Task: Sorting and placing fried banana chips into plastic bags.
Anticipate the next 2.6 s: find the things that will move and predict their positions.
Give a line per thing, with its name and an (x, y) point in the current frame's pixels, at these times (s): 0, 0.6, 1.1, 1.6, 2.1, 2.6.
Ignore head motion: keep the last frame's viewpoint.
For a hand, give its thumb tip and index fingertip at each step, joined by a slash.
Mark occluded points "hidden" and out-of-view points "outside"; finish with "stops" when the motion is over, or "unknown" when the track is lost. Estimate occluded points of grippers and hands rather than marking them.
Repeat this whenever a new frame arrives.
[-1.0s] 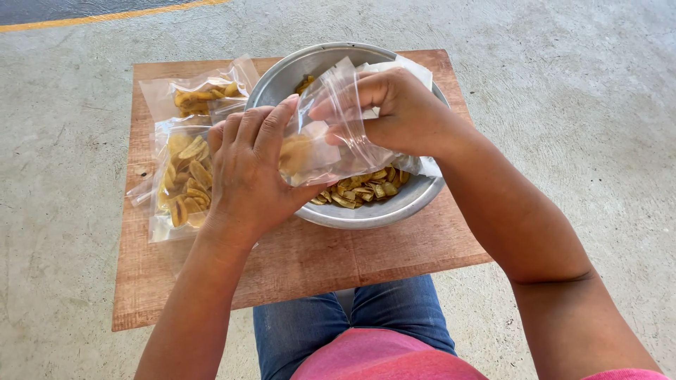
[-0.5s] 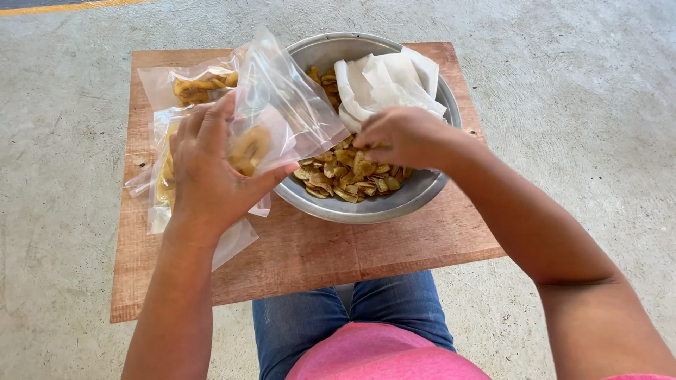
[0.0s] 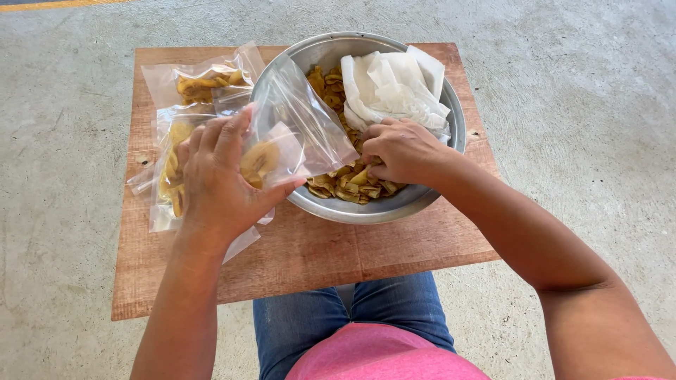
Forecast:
clear plastic zip bag with banana chips: (287, 135) (292, 144) (266, 138) (305, 151) (310, 158) (332, 161)
oval yellow banana chip: hidden hidden hidden (377, 137) (369, 154) (320, 168)
left hand: (305, 181)/(249, 107) (307, 190)/(254, 115) (279, 187)/(270, 120) (308, 197)/(268, 119) (311, 202)/(280, 122) (338, 211)/(309, 124)
right hand: (370, 174)/(370, 161) (383, 174)/(376, 168) (379, 188)/(377, 180) (395, 138)/(389, 139) (385, 146)/(383, 152) (345, 164)/(334, 158)

